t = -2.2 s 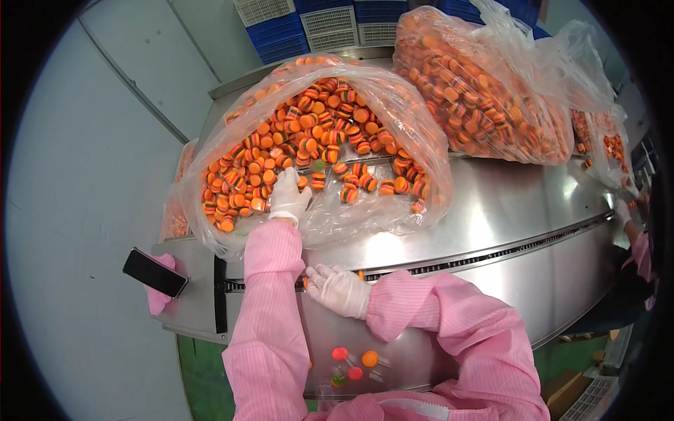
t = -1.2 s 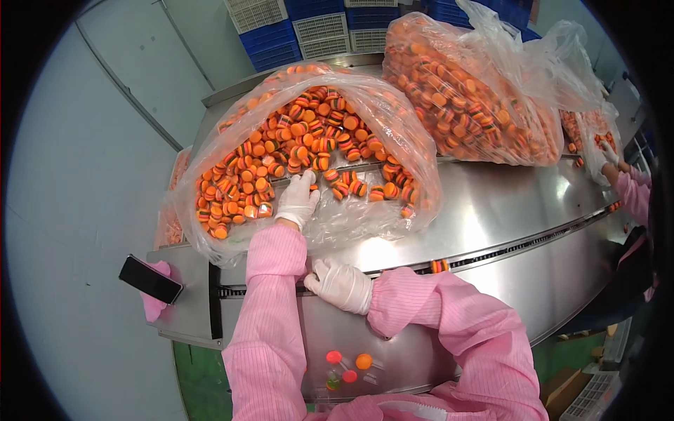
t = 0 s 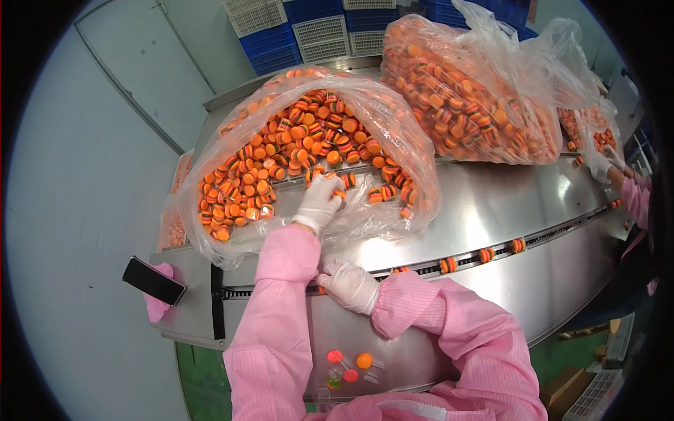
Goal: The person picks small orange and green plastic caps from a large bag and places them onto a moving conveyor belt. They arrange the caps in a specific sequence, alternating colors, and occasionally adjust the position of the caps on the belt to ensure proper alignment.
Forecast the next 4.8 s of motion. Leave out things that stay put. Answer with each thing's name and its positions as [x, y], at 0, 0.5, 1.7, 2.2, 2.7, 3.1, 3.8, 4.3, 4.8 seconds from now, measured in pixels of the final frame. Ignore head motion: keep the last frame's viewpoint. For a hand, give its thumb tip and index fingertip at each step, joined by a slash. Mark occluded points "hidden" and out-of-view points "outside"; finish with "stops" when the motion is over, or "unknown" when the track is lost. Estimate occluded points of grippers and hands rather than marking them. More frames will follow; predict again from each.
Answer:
striped orange burger-shaped piece: [321, 288] [516, 231] [516, 231] [516, 231] [516, 231] [516, 231] hidden hidden hidden
striped orange burger-shaped piece: [338, 194] [312, 286] [490, 237] [490, 237] [490, 237] [490, 237] hidden hidden hidden
striped orange burger-shaped piece: hidden hidden [312, 286] [356, 282] [400, 276] [400, 276] [400, 276] [400, 276] hidden
striped orange burger-shaped piece: hidden hidden [349, 167] [407, 205] [484, 262] stops
striped orange burger-shaped piece: hidden hidden hidden [299, 165] [303, 282] [447, 273] stops
orange and green burger-shaped piece: [309, 182] [309, 182] [309, 182] [309, 182] [309, 182] [309, 182] [327, 213] [338, 291] [337, 291]
left hand: [339, 197]/[339, 189] [305, 280]/[306, 271] [306, 283]/[305, 277] [315, 186]/[311, 173] [301, 290]/[301, 278] [317, 261]/[311, 255] [329, 232]/[337, 213] [341, 303]/[341, 263] [281, 353]/[290, 341]
right hand: [328, 287]/[322, 280] [374, 200]/[367, 196] [349, 182]/[345, 173] [319, 293]/[314, 285] [363, 180]/[363, 174] [356, 174]/[357, 172] [336, 212]/[325, 205] [343, 299]/[331, 289] [364, 288]/[355, 277]

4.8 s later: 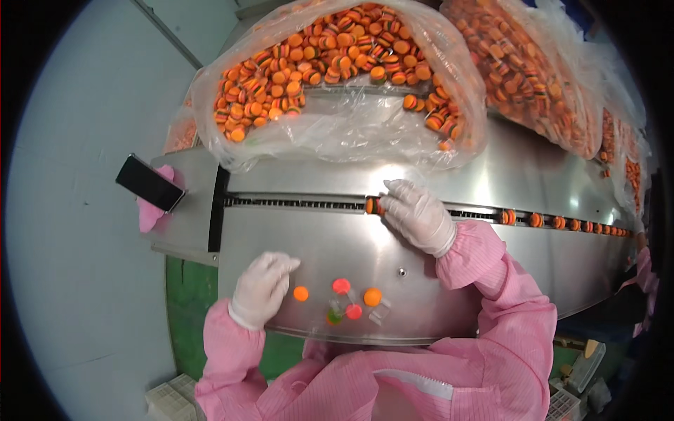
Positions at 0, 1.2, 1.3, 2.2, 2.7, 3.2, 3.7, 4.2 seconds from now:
orange and green burger-shaped piece: [374, 205] [482, 224] [482, 224] hidden hidden hidden hidden hidden
striped orange burger-shaped piece: hidden [333, 225] [337, 234] [380, 198] [414, 208] hidden hidden hidden
striped orange burger-shaped piece: hidden hidden hidden hidden hidden [383, 109] [390, 152] [395, 203]
striped orange burger-shaped piece: hidden hidden hidden hidden hidden [409, 138] [408, 206] [435, 203]
left hand: [282, 276]/[296, 263] [333, 270]/[325, 234] [340, 265]/[328, 228] [345, 204]/[358, 178] [412, 114]/[414, 110] [394, 112]/[391, 105] [362, 211]/[360, 207] [341, 227]/[343, 219]
right hand: [390, 216]/[384, 200] [340, 230]/[327, 218] [340, 240]/[327, 228] [386, 211]/[382, 203] [429, 146]/[428, 135] [418, 153]/[411, 127] [416, 232]/[415, 195] [474, 105]/[469, 82]

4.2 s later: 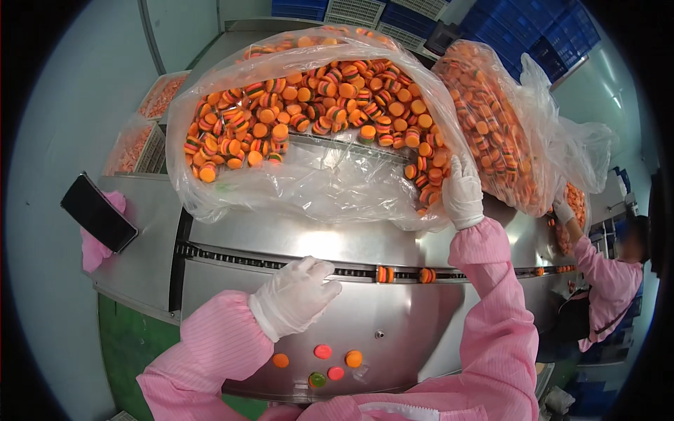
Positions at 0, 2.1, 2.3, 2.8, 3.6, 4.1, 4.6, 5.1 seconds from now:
striped orange burger-shaped piece: hidden [472, 201] [427, 187] [391, 182] [376, 190] [376, 238] [342, 272] [309, 270]
open clear plastic bag of orange pieces: [318, 126] [339, 121] [342, 121] [335, 126] [334, 123] [349, 130] stops
left hand: [326, 297]/[329, 290] [393, 155]/[399, 154] [367, 202]/[375, 202] [360, 221]/[370, 212] [346, 196]/[360, 185] [339, 196]/[356, 206] [338, 254]/[348, 249] [296, 271]/[310, 265]
right hand: [453, 175]/[454, 153] [468, 200]/[465, 185] [424, 185]/[419, 176] [386, 177]/[381, 173] [374, 189]/[378, 184] [374, 238]/[373, 219] [375, 257]/[368, 245] [394, 230]/[390, 216]

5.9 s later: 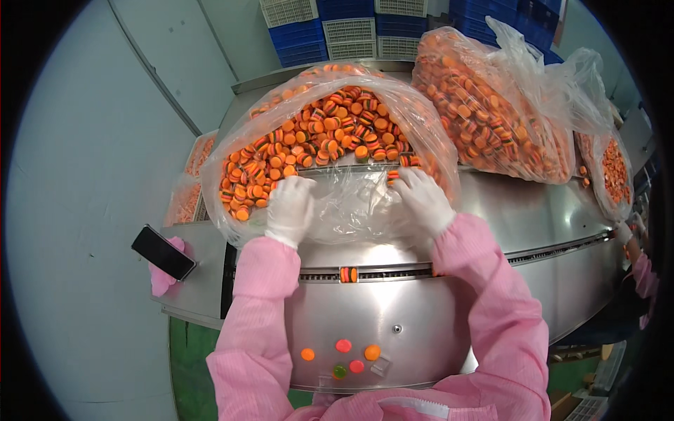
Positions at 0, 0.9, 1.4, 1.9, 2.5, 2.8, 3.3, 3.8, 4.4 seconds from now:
striped orange burger-shaped piece: [394, 177] [393, 270] [532, 252] [532, 252] [532, 252] [532, 252] hidden hidden hidden
striped orange burger-shaped piece: hidden [330, 234] [355, 276] [366, 276] [366, 276] hidden hidden hidden hidden
striped orange burger-shaped piece: hidden hidden hidden [270, 188] [327, 246] [349, 273] [394, 274] hidden hidden
striped orange burger-shaped piece: hidden hidden hidden [401, 175] [416, 247] [418, 268] [440, 270] [440, 270] hidden
striped orange burger-shaped piece: hidden hidden hidden hidden [396, 183] [396, 183] [395, 222] [393, 258] [400, 275]
striped orange burger-shaped piece: hidden hidden hidden hidden [409, 174] [409, 174] [406, 159] [406, 274] [446, 271]
left hand: [313, 203]/[311, 195] [326, 244]/[328, 233] [348, 284]/[356, 273] [278, 201]/[271, 188] [335, 250]/[323, 238] [362, 278]/[346, 266] [394, 192]/[397, 180] [384, 261]/[388, 252] [304, 197]/[308, 187]
right hand: [404, 195]/[400, 185] [395, 285]/[401, 276] [409, 206]/[403, 193] [397, 189]/[399, 185] [416, 237]/[418, 239] [419, 264]/[427, 266] [403, 178]/[397, 165] [411, 280]/[405, 267] [428, 214]/[428, 209]

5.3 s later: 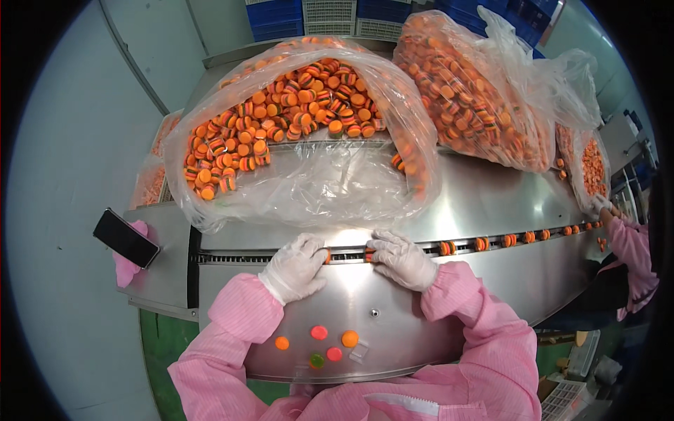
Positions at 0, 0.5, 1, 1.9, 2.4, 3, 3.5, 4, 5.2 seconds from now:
striped orange burger-shaped piece: [325, 257] [358, 257] [358, 257] hidden hidden hidden hidden hidden hidden
striped orange burger-shaped piece: [371, 256] [401, 252] [401, 252] hidden hidden hidden hidden hidden hidden
striped orange burger-shaped piece: hidden hidden hidden [459, 243] [577, 228] [577, 228] [577, 228] [577, 228] hidden
striped orange burger-shaped piece: hidden hidden hidden hidden hidden [410, 163] [459, 197] hidden [568, 231]
open clear plastic bag of orange pieces: [303, 135] [305, 131] [299, 136] [318, 131] [312, 129] [313, 138] stops
left hand: [319, 269]/[326, 254] [377, 207]/[381, 202] [426, 196]/[427, 187] [425, 180]/[424, 161] [393, 172]/[406, 155] [352, 201]/[361, 173] [365, 193]/[361, 178] [364, 260]/[373, 251] [348, 201]/[358, 200]
right hand: [377, 265]/[375, 257] [406, 148]/[406, 130] [399, 127]/[398, 109] [443, 259]/[443, 250] [399, 179]/[394, 159] [378, 178]/[375, 155] [392, 200]/[398, 192] [411, 247]/[419, 237] [391, 178]/[390, 164]

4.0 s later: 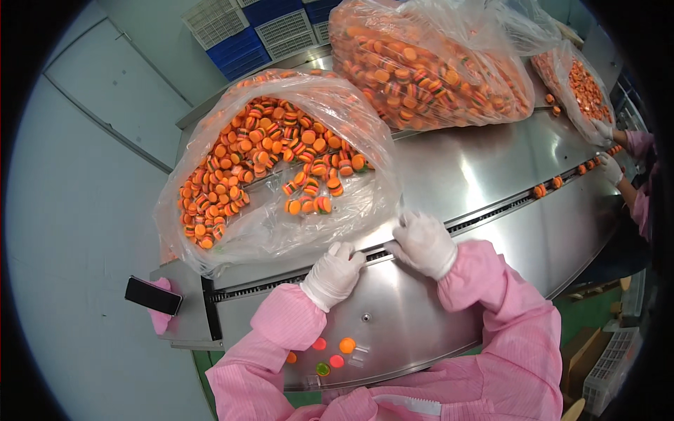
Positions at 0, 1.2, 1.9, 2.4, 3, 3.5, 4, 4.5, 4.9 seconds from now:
striped orange burger-shaped piece: hidden [316, 187] [336, 264] [379, 251] [431, 234] [457, 232] [382, 247] hidden hidden
striped orange burger-shaped piece: hidden hidden [335, 174] [330, 262] [517, 212] stops
striped orange burger-shaped piece: hidden hidden hidden [309, 252] [497, 215] stops
striped orange burger-shaped piece: hidden hidden [310, 204] [310, 204] [310, 204] [314, 190] [320, 247] [344, 264] hidden
striped orange burger-shaped piece: hidden hidden hidden hidden hidden hidden hidden [349, 158] [327, 266]
left hand: [352, 267]/[358, 258] [322, 216]/[331, 213] [301, 215]/[297, 207] [314, 262]/[313, 250] [302, 232]/[304, 221] [317, 209]/[314, 197] [315, 247]/[319, 235] [336, 241]/[328, 234] [319, 196]/[314, 186]
right hand: [393, 246]/[399, 233] [359, 181]/[355, 168] [345, 185]/[340, 174] [342, 260]/[338, 248] [425, 243]/[437, 230] [458, 242]/[455, 222] [394, 264]/[380, 250] [350, 173]/[349, 168] [328, 270]/[320, 259]

